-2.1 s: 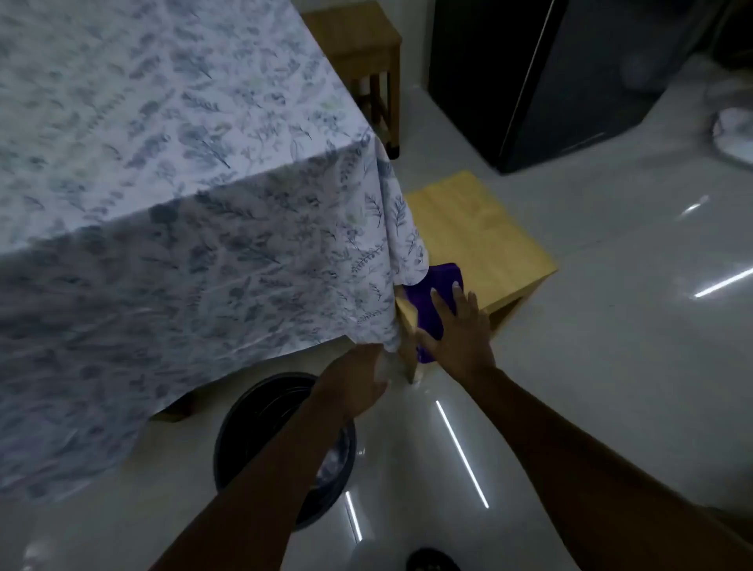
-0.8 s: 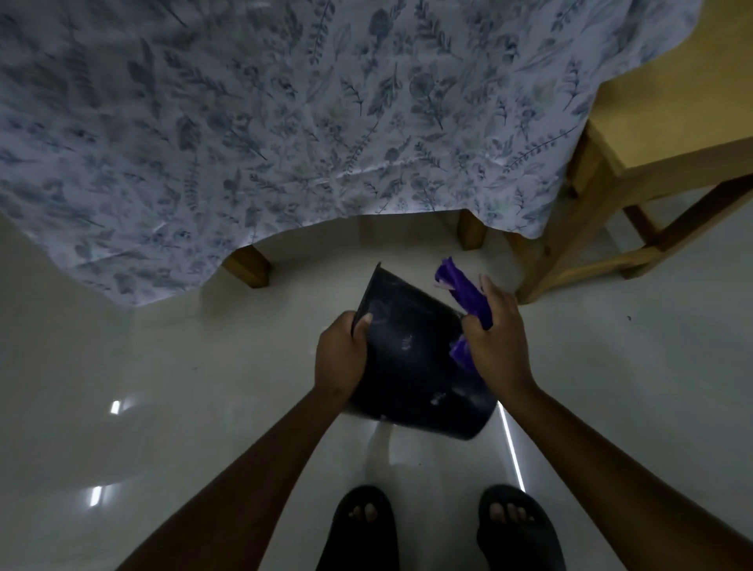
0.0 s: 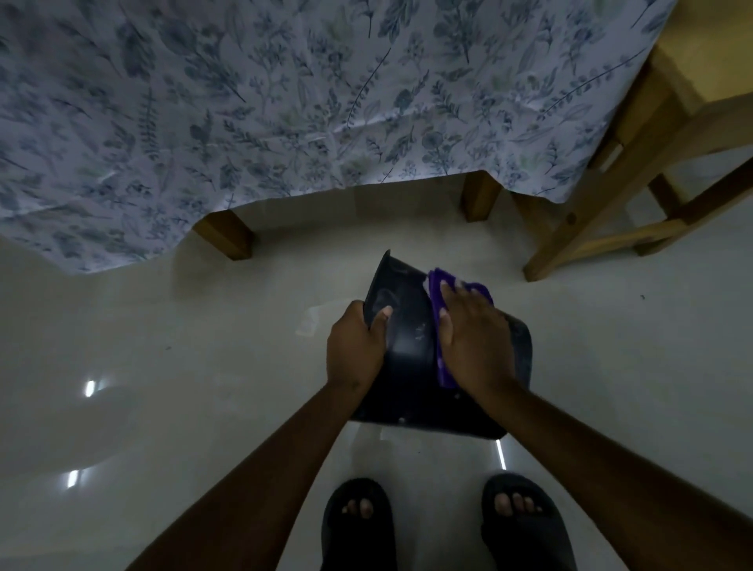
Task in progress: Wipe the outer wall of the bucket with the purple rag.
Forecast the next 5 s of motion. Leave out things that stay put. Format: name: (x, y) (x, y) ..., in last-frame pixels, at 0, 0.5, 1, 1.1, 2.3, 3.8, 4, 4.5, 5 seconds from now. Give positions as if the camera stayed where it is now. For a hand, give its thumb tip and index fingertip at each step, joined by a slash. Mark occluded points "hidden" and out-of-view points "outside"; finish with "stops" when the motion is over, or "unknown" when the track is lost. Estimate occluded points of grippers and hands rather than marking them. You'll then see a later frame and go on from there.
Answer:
purple rag: (454, 316) (456, 327) (465, 328) (466, 332) (431, 316) (429, 305) (442, 318) (444, 313) (441, 299)
left hand: (386, 302)/(376, 314) (384, 306)/(376, 317) (382, 308)/(373, 324) (387, 294)/(379, 310) (380, 287)/(380, 289) (376, 275)/(371, 286) (371, 276)/(367, 291) (382, 314)/(377, 317) (382, 276)/(375, 287)
right hand: (440, 321)/(446, 292) (444, 340)/(452, 306) (467, 303)/(467, 304) (442, 343)/(452, 315) (420, 312)/(425, 283) (424, 297)/(425, 275) (424, 329)/(427, 298) (447, 282)/(443, 284) (437, 292)/(438, 272)

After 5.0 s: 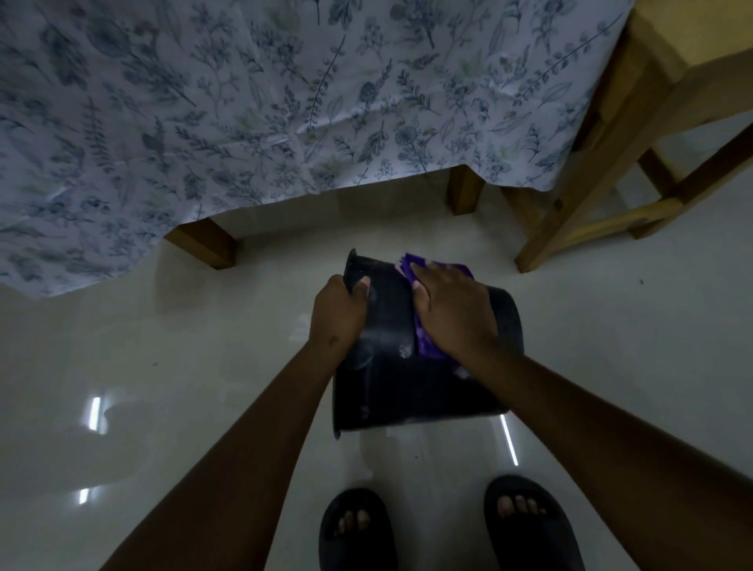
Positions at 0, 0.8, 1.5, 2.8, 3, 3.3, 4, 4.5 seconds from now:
black plastic bucket: (421, 347) (423, 329) (424, 328) (422, 326) (423, 325) (423, 337) (421, 325) (426, 313)
purple rag: (426, 297) (423, 290) (427, 316) (436, 292) (426, 320) (427, 297) (429, 297) (436, 284)
left hand: (362, 276)/(356, 288) (371, 286)/(373, 291) (360, 270)/(360, 280) (362, 272)/(360, 281) (363, 266)/(362, 275) (369, 265)/(364, 271) (376, 259)/(369, 265) (372, 271)/(370, 269)
right hand: (421, 290)/(423, 268) (403, 288)/(409, 261) (402, 344)/(403, 304) (430, 295)/(430, 265) (404, 355)/(404, 311) (419, 280)/(420, 255) (416, 299)/(418, 267) (427, 290)/(427, 257)

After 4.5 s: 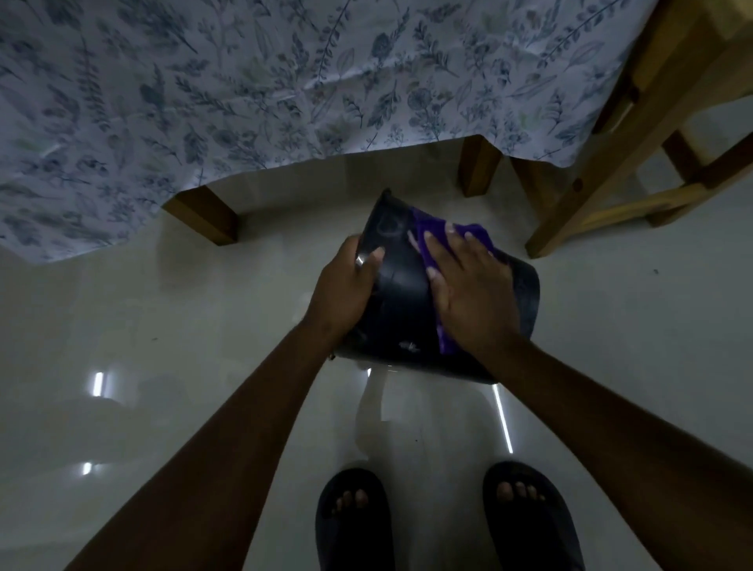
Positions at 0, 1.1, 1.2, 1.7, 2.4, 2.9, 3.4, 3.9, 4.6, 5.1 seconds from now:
black plastic bucket: (433, 294) (423, 311) (426, 305) (422, 312) (425, 309) (431, 303) stops
purple rag: (445, 265) (449, 308) (441, 317) (445, 307) (451, 279) (448, 301) (458, 294) (455, 301) (441, 311) (440, 292)
left hand: (379, 248)/(376, 247) (372, 226)/(371, 248) (380, 221)/(376, 247) (366, 249)/(363, 271) (382, 222)/(375, 245) (367, 244)/(366, 272) (386, 219)/(377, 241) (377, 232)/(370, 246) (378, 240)/(372, 252) (374, 247)/(370, 260)
right hand: (435, 271)/(436, 236) (426, 341)/(419, 300) (416, 357)/(404, 314) (422, 335)/(415, 295) (439, 284)/(437, 248) (428, 315)/(424, 275) (426, 319)/(432, 276) (424, 321)/(427, 278) (410, 352)/(412, 304) (414, 324)/(413, 280)

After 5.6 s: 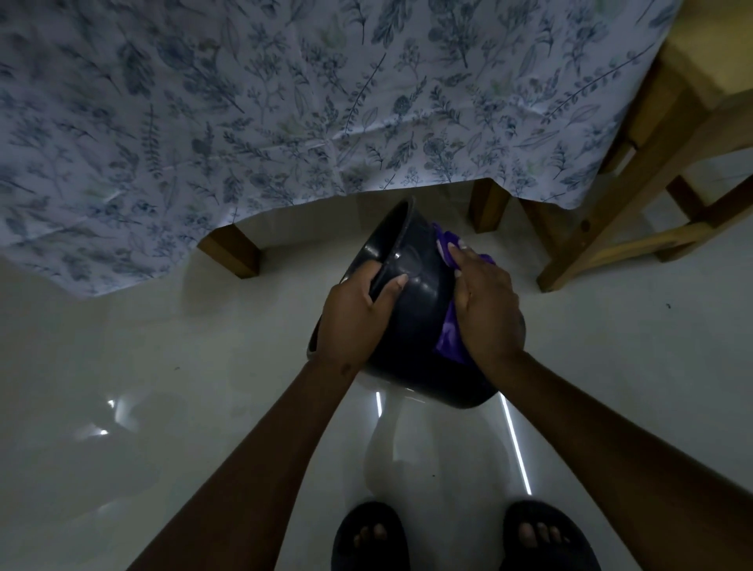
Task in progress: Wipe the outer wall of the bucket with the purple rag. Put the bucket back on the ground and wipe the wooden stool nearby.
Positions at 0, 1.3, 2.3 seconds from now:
black plastic bucket: (419, 312) (402, 296) (417, 273)
purple rag: (454, 292) (619, 282) outside
left hand: (402, 272)/(395, 279) (528, 308)/(511, 281) (722, 85)/(689, 52)
right hand: (462, 273)/(460, 244) (639, 249)/(651, 181) (748, 1)/outside

